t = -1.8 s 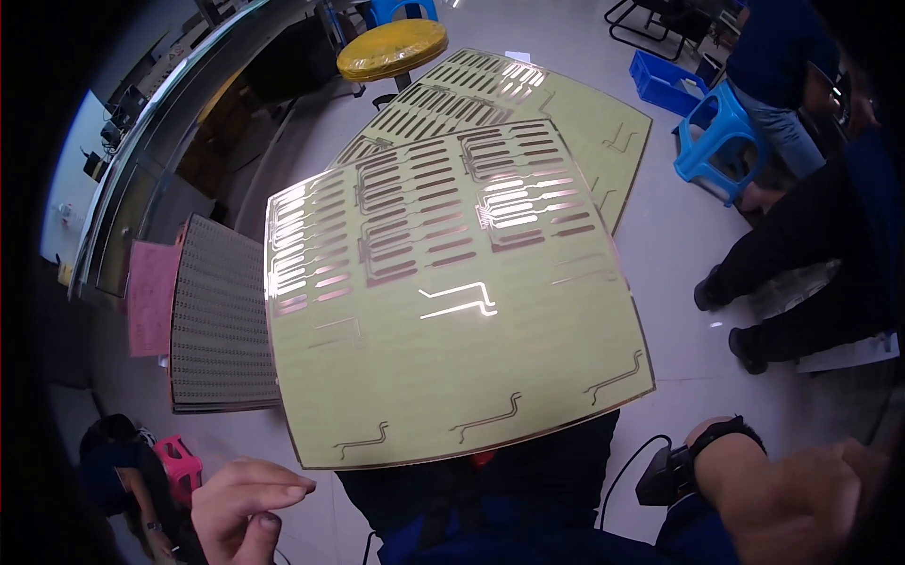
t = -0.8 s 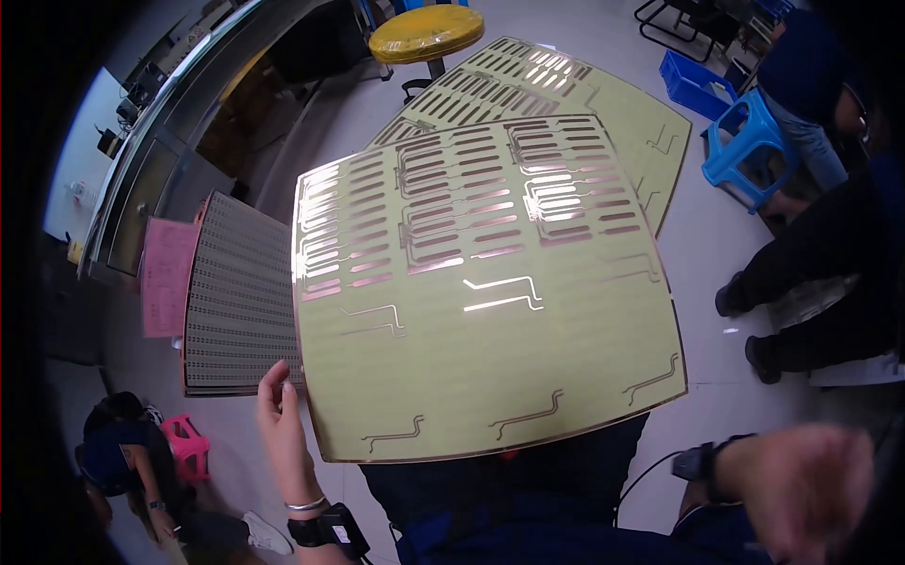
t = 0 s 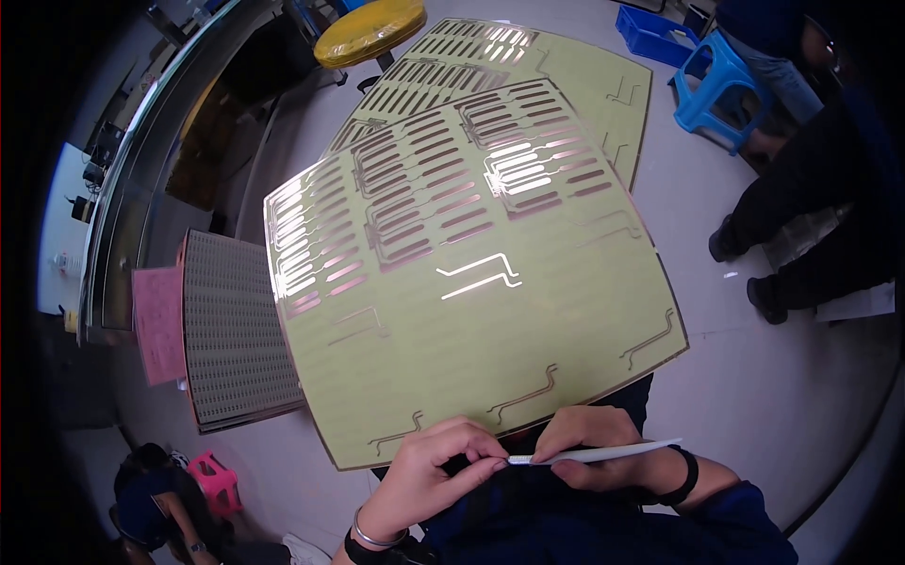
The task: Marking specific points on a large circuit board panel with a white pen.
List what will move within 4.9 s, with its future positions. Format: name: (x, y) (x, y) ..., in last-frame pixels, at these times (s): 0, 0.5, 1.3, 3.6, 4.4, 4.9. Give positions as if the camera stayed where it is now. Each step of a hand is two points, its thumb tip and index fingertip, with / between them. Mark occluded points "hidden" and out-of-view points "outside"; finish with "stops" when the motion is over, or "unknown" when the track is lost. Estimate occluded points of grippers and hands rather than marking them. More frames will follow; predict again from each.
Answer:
white pen-shaped tool: (594, 453) (643, 380) (594, 351) (575, 359) (556, 381) (725, 329)
left hand: (500, 466)/(496, 456) (403, 411)/(408, 425) (304, 396)/(306, 389) unknown
right hand: (547, 464)/(539, 454) (583, 383)/(577, 378) (570, 331)/(560, 310) (548, 339)/(543, 323) (528, 364)/(519, 342) (711, 305)/(714, 284)

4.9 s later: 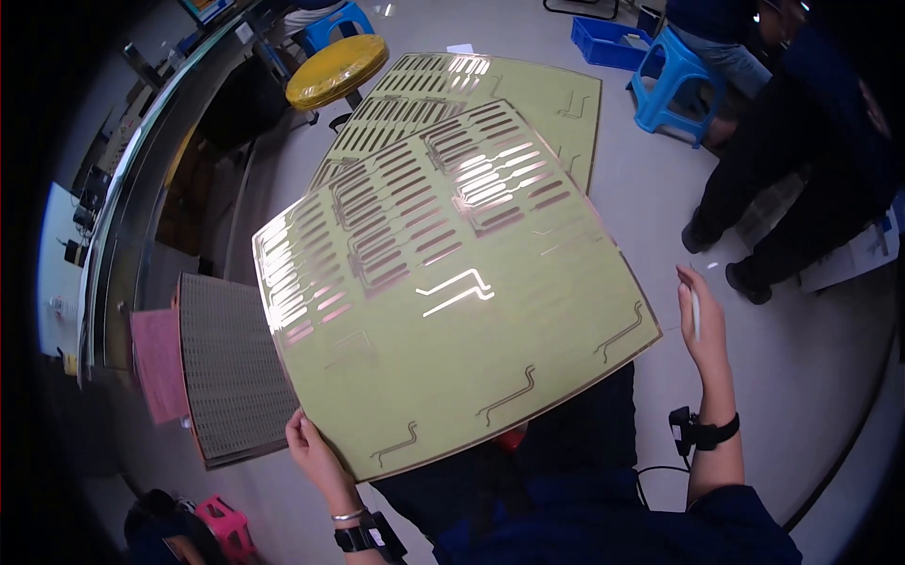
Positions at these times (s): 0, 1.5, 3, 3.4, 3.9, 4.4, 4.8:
large green circuit board panel with copper traces: (441, 268) (435, 275) (427, 280) (425, 283) (427, 288) stops
white pen-shaped tool: (696, 307) (661, 350) (632, 344) (632, 343) (637, 343) (634, 348) (642, 343)
left hand: (302, 419)/(308, 411) (291, 421)/(295, 411) (284, 426)/(289, 418) stops
right hand: (678, 286)/(679, 267) (645, 321)/(641, 302) (612, 323)/(620, 306) (612, 323)/(619, 308) (617, 320)/(620, 309) (611, 327)/(612, 312) (615, 317)/(619, 306)

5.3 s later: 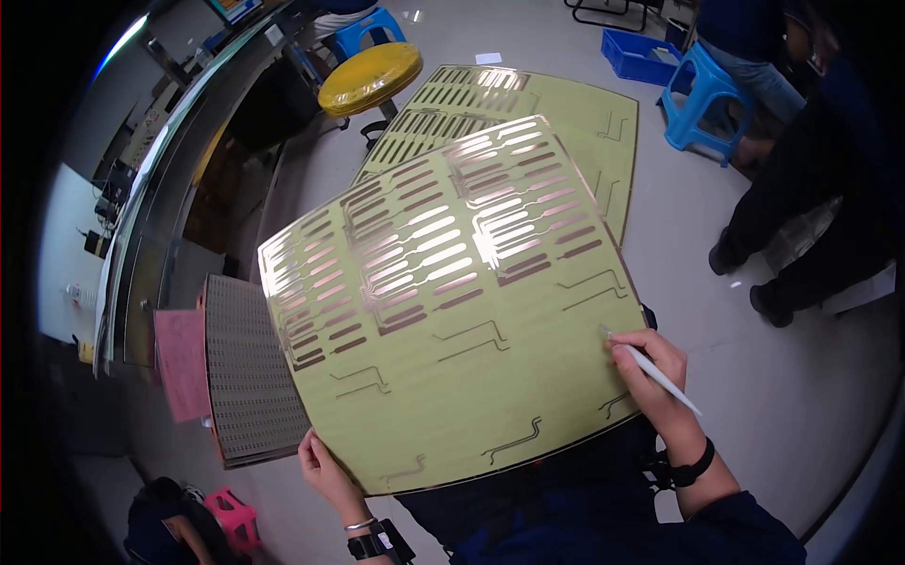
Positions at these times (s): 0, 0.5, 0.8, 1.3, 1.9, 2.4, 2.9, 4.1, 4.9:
large green circuit board panel with copper traces: (450, 311) (448, 315) (459, 312) (462, 311) (475, 337) (482, 351) (487, 340) (435, 197) (422, 274)
white pen-shaped tool: (655, 371) (689, 336) (698, 345) (707, 352) (695, 373) (697, 355) (706, 286) hidden (739, 327)
left hand: (313, 438)/(318, 429) (320, 433)/(325, 422) (324, 426)/(337, 426) (322, 429)/(339, 434) (326, 437)/(343, 447) (329, 444)/(347, 458) (319, 439)/(354, 440) (428, 442)/(419, 379) (248, 448)/(291, 395)
right hand: (619, 350)/(618, 340) (673, 307)/(667, 294) (673, 323)/(667, 310) (684, 327)/(669, 319) (672, 344)/(666, 342) (683, 328)/(679, 315) (690, 269)/(687, 251) (685, 263)/(663, 242) (697, 296)/(666, 289)

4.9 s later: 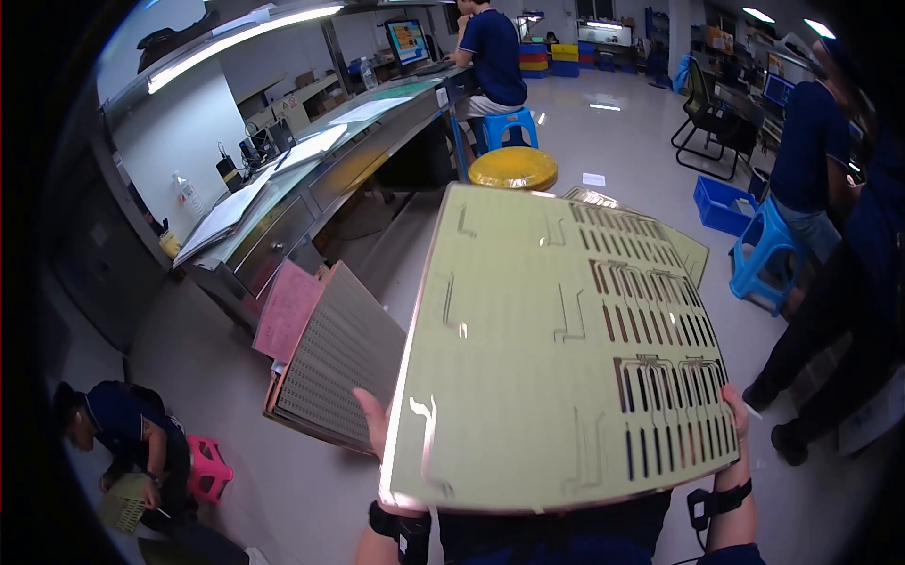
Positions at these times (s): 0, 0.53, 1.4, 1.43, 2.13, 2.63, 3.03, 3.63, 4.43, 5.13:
large green circuit board panel with copper traces: (573, 325) (570, 317) (564, 408) (565, 408) (566, 412) (564, 409) (557, 408) (558, 405) (556, 403) (579, 411)
white pen-shaped tool: (747, 408) (758, 415) (737, 463) (735, 463) (721, 465) (719, 465) (622, 352) (579, 335) (578, 331) (713, 454)
left hand: (382, 397)/(442, 374) (445, 390)/(448, 367) (434, 406)/(448, 403) (433, 405)/(448, 403) (411, 449)/(420, 458) (426, 374)/(442, 374) (427, 382)/(438, 394) (430, 382)/(440, 398) (429, 383)/(442, 394) (415, 464)/(429, 472)
right hand: (721, 385)/(701, 380) (753, 376)/(741, 361) (727, 438)/(714, 448) (724, 437)/(711, 447) (720, 439)/(706, 449) (725, 434)/(720, 430) (598, 339)/(591, 326) (562, 328)/(552, 316) (561, 324)/(552, 310) (712, 422)/(714, 405)

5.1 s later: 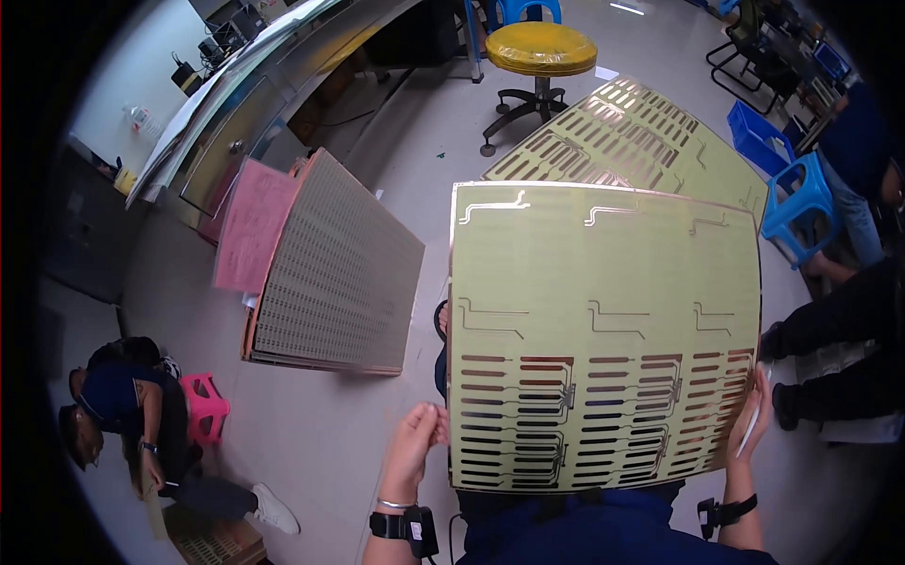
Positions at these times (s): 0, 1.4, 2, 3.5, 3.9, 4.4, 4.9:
large green circuit board panel with copper traces: (617, 340) (619, 316) (621, 315) (620, 314) (619, 317) (630, 318) (637, 323)
white pen-shaped tool: (749, 424) (639, 419) (589, 413) (587, 414) (609, 413) (779, 428) (752, 442)
left hand: (429, 407)/(445, 416) (450, 351)/(463, 368) (450, 351)/(462, 374) (450, 352)/(462, 372) (450, 350)/(463, 369) (439, 346)/(452, 359) (432, 342)/(449, 362)
right hand: (756, 389)/(760, 369) (611, 405)/(603, 390) (569, 401)/(553, 390) (566, 400)/(551, 388) (582, 402)/(569, 383) (782, 404)/(783, 386) (749, 420)/(748, 403)

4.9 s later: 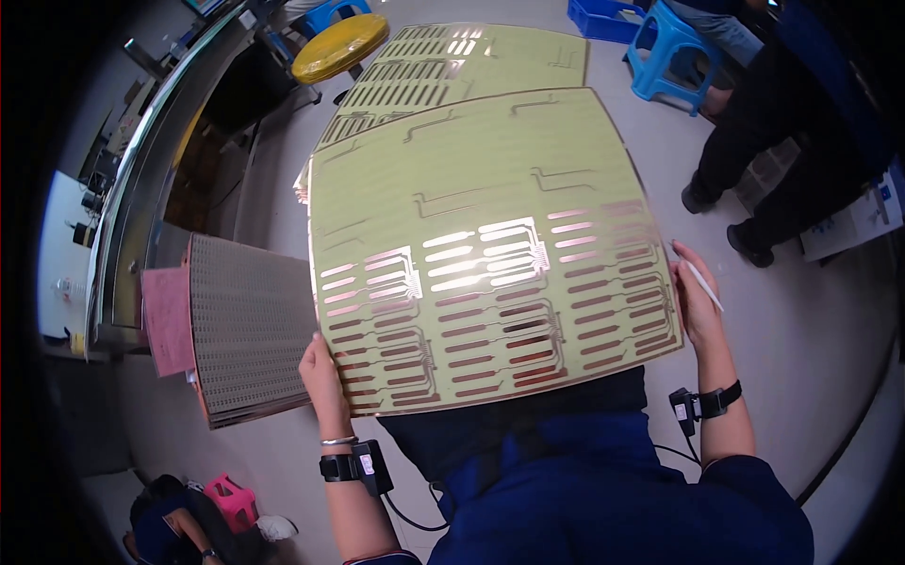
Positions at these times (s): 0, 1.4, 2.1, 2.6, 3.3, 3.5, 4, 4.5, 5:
large green circuit board panel with copper traces: (474, 222) (456, 218) (437, 275) (453, 259) (451, 270) (447, 255) (433, 250) (372, 130) (444, 174)
white pen-shaped tool: (701, 282) (693, 287) (678, 254) (658, 210) (503, 280) (430, 284) (690, 191) (738, 137) hidden
left hand: (315, 334)/(340, 344) (306, 367)/(324, 352) (303, 389)/(326, 383) (271, 314)/(285, 313) (285, 297)/(300, 296) (277, 294)/(294, 295) (252, 320)/(267, 313) (175, 289)/(182, 274) (262, 284)/(256, 275)
right hand: (681, 261)/(672, 245) (664, 269)/(658, 244) (661, 229)/(650, 216) (634, 195)/(626, 180) (483, 298)/(452, 274) (421, 302)/(385, 272) (662, 170)/(650, 164) (705, 90)/(686, 78) (684, 144)/(683, 130)

